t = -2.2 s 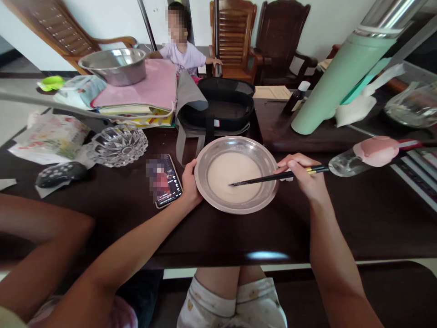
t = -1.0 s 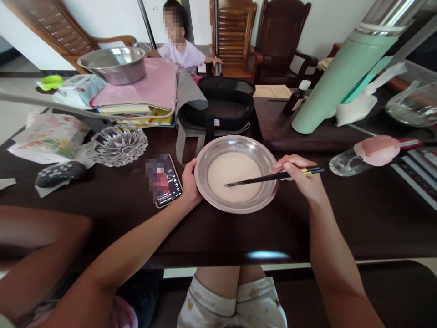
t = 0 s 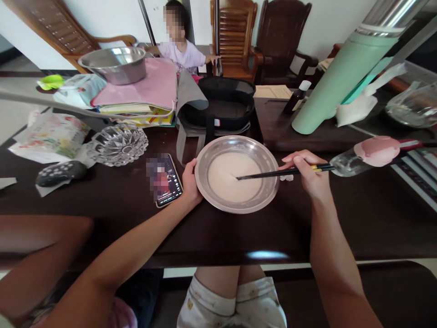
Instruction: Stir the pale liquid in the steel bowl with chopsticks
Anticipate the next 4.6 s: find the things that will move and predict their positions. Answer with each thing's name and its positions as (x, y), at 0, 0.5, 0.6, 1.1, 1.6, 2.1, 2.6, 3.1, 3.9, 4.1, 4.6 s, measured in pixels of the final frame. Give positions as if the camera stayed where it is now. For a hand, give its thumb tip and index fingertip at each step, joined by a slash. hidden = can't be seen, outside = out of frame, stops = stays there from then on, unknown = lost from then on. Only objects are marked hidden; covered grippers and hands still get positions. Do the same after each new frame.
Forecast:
pair of black chopsticks: (285, 172) (276, 176) (273, 172) (283, 172) (278, 175) (273, 170) (280, 170) (284, 176) (282, 176) (277, 170) (286, 172)
right hand: (290, 155)/(280, 162) (283, 161)/(275, 166) (281, 162)/(275, 167) (288, 156)/(279, 163) (285, 159)/(276, 166) (282, 160)/(274, 166) (287, 157)/(279, 163) (290, 157)/(279, 162) (287, 158)/(278, 163) (282, 159)/(276, 165) (291, 154)/(281, 161)

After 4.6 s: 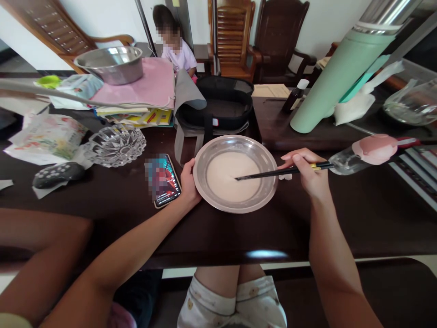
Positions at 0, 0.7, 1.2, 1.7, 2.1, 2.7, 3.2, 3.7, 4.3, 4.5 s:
pair of black chopsticks: (284, 171) (280, 169) (279, 175) (271, 173) (273, 172) (280, 175) (268, 174) (275, 169) (274, 176) (280, 169)
right hand: (289, 153)/(279, 160) (284, 156)/(276, 162) (284, 159)/(276, 164) (279, 162)/(273, 167) (280, 161)/(273, 166) (285, 158)/(276, 163) (277, 163)/(270, 168) (281, 159)/(274, 165) (280, 161)/(273, 165) (284, 156)/(277, 163)

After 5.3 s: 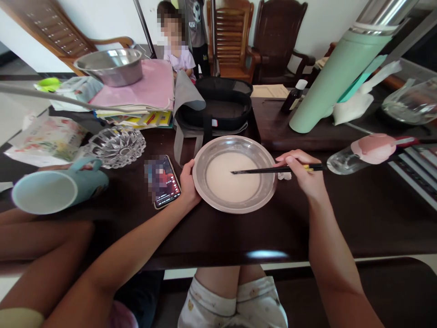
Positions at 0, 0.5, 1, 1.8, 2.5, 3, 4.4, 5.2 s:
pair of black chopsticks: (279, 169) (281, 175) (270, 175) (270, 174) (273, 177) (272, 170) (275, 177) (278, 176)
right hand: (284, 156)/(276, 163) (285, 158)/(276, 163) (277, 164)/(271, 168) (277, 163)/(270, 169) (280, 161)/(272, 167) (278, 160)/(272, 166) (281, 160)/(273, 167) (283, 158)/(274, 165)

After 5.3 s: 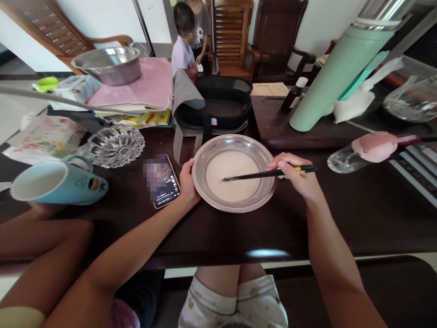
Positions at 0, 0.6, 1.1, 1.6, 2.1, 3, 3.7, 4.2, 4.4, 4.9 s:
pair of black chopsticks: (270, 174) (286, 172) (277, 174) (272, 172) (283, 170) (285, 172) (281, 168) (285, 172) (271, 170) (280, 168)
right hand: (277, 161)/(271, 168) (290, 154)/(280, 161) (282, 158)/(275, 165) (280, 159)/(273, 166) (289, 153)/(280, 159) (289, 153)/(280, 156) (286, 153)/(278, 158) (289, 154)/(279, 159) (277, 159)/(271, 164) (285, 155)/(277, 160)

